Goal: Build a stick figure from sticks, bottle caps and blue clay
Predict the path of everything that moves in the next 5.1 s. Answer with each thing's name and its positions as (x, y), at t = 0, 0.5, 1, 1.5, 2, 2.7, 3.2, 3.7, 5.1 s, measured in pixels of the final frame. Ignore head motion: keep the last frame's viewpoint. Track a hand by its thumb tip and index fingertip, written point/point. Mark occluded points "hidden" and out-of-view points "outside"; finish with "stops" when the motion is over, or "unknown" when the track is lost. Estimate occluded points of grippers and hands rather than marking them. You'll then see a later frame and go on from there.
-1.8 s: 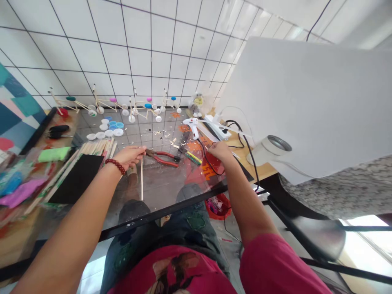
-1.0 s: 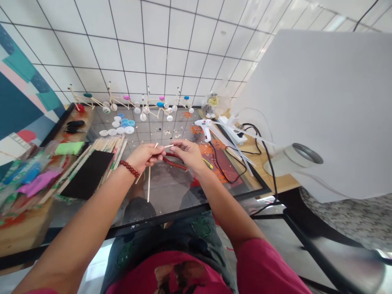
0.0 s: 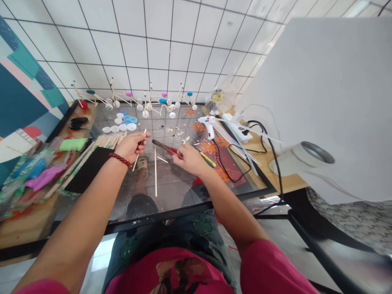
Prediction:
red-handled pliers: (169, 149) (183, 135) (184, 134) (187, 132) (185, 133) (182, 135) (207, 124) (174, 138) (173, 150)
medium-length wooden stick: (139, 150) (153, 149) (153, 155) (159, 163) (161, 165) (162, 165) (170, 143) (154, 134) (154, 130)
short wooden stick piece: (162, 160) (162, 160) (167, 150) (175, 150) (174, 151) (174, 152) (173, 147) (167, 149) (153, 149)
left hand: (147, 138)/(150, 137) (162, 154)/(161, 154) (173, 151)/(166, 152) (175, 149)/(174, 153) (178, 154)/(177, 156) (181, 154)/(176, 159) (176, 143)/(179, 150) (168, 143)/(167, 143) (162, 143)/(158, 145)
right hand: (174, 157)/(179, 160) (179, 144)/(183, 146) (173, 147)/(176, 145) (174, 144)/(178, 146) (172, 147)/(176, 147) (171, 147)/(175, 148) (186, 138)/(185, 139) (167, 157)/(169, 150) (174, 161)/(171, 157)

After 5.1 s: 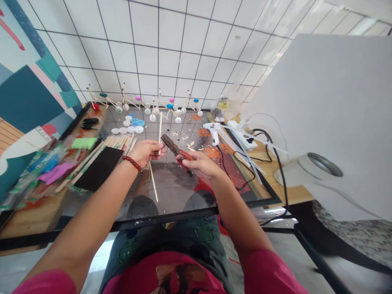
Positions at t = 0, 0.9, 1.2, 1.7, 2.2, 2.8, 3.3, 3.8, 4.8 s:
medium-length wooden stick: (160, 133) (167, 133) (176, 141) (177, 143) (197, 147) (176, 159) (175, 160) (175, 160) (180, 150)
short wooden stick piece: (159, 151) (161, 148) (167, 149) (169, 153) (158, 138) (148, 117) (152, 114) (151, 115) (172, 167)
left hand: (167, 146)/(164, 147) (167, 149)/(164, 149) (174, 153)/(169, 154) (171, 154)/(174, 158) (161, 140)/(161, 142) (149, 117)/(150, 115) (152, 118)/(152, 117) (151, 117)/(150, 117) (181, 165)/(176, 165)
right hand: (179, 164)/(175, 160) (179, 166)/(181, 165) (175, 169)/(180, 164) (172, 164)/(177, 159) (195, 141)/(191, 148) (165, 162)/(167, 166) (164, 163)/(166, 167) (164, 163)/(167, 168) (169, 154)/(174, 157)

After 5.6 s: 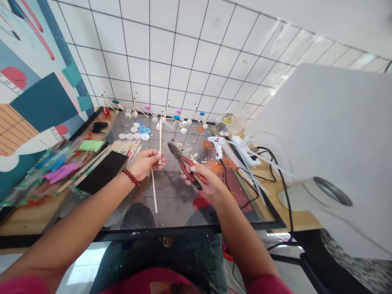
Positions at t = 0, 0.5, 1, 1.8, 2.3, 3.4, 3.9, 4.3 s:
red-handled pliers: (184, 163) (179, 164) (178, 169) (177, 168) (176, 166) (172, 165) stops
medium-length wooden stick: (160, 141) (161, 142) (170, 149) (170, 151) (169, 151) (171, 149) (168, 149) hidden
left hand: (167, 156)/(163, 156) (162, 157)/(161, 157) (170, 166)/(164, 166) (167, 167)/(164, 167) (168, 166)/(163, 166) (165, 162)/(162, 167) (164, 162)/(162, 167) (164, 162)/(161, 163)
right hand: (186, 171)/(186, 174) (189, 186)/(174, 174) (189, 190)/(173, 182) (184, 181)/(178, 174) (185, 180)/(181, 174) (176, 179)/(179, 176) (179, 176)/(178, 172) (178, 175)/(177, 173)

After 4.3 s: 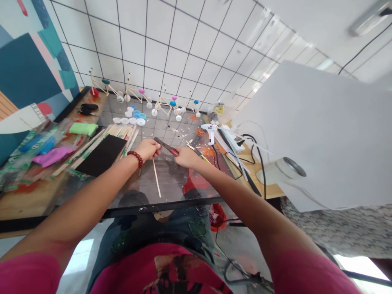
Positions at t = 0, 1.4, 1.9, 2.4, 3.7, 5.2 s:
medium-length wooden stick: hidden hidden hidden (214, 74) hidden (170, 141)
short wooden stick piece: hidden hidden hidden hidden (156, 136) (166, 149)
long wooden stick: (156, 176) (148, 168) (148, 171) (148, 167) (148, 177) (148, 177)
left hand: (163, 147)/(161, 147) (160, 132)/(155, 139) (159, 136)/(157, 140) (159, 129)/(154, 135) (163, 136)/(160, 134) (175, 149)/(171, 147)
right hand: (176, 159)/(175, 157) (199, 115)/(204, 113) (202, 116)/(207, 116) (189, 101)/(193, 104) unknown

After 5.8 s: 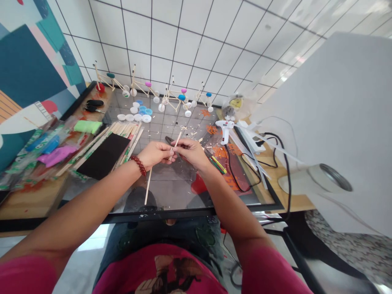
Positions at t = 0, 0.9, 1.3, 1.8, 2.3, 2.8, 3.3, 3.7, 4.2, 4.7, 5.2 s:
red-handled pliers: (175, 145) (175, 145) (175, 145) (175, 145) (175, 145) (175, 145) (180, 148) (182, 141) (176, 143) (175, 147) (174, 147)
medium-length wooden stick: (176, 145) (171, 141) (170, 141) (175, 142) (177, 144) (170, 139) (164, 131) (155, 127) (156, 127) (165, 136) (167, 136)
short wooden stick piece: (171, 153) (168, 150) (169, 151) (171, 150) (172, 152) (170, 151) (163, 142) (153, 137) (154, 137) (159, 145) (160, 144)
left hand: (181, 156)/(176, 154) (182, 149)/(175, 149) (179, 147)/(174, 148) (181, 150)/(174, 152) (182, 155)/(176, 154) (176, 148)/(174, 148) (175, 140)/(168, 141) (165, 135)/(159, 135) (163, 137)/(159, 135) (169, 147)/(162, 146) (168, 146)/(163, 148)
right hand: (170, 148)/(170, 145) (168, 156)/(172, 128) (166, 159)/(170, 129) (169, 148)/(170, 145) (166, 146)/(172, 150) (167, 159)/(169, 130) (178, 162)/(182, 143) (179, 147)/(186, 154) (188, 160)/(177, 154) (188, 163)/(176, 159) (184, 162)/(182, 157)

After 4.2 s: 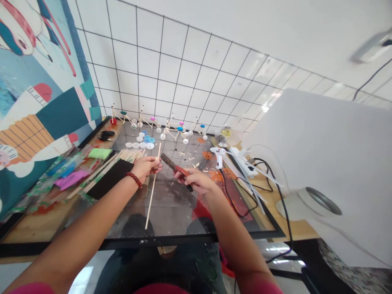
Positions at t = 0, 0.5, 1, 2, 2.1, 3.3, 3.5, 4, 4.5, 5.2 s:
red-handled pliers: (176, 168) (175, 172) (175, 172) (171, 169) (171, 169) (168, 173) (168, 174) (184, 165) (183, 170) (194, 171)
medium-length wooden stick: (159, 154) (167, 162) (169, 161) (167, 160) (167, 158) (167, 163) (167, 164) (168, 162) (168, 162) hidden
short wooden stick piece: (157, 163) (161, 170) (162, 169) hidden hidden hidden hidden (155, 164) stops
left hand: (165, 163)/(161, 161) (170, 172)/(164, 171) (169, 171)/(165, 173) (164, 166)/(162, 172) (162, 166)/(161, 172) unknown
right hand: (187, 184)/(177, 178) (186, 187)/(177, 183) (184, 186)/(182, 181) (180, 183)/(177, 177) (179, 183)/(176, 177) (171, 187)/(170, 184) (170, 188)/(170, 186) (183, 177)/(190, 172) (181, 176)/(189, 173) (164, 162)/(163, 165)

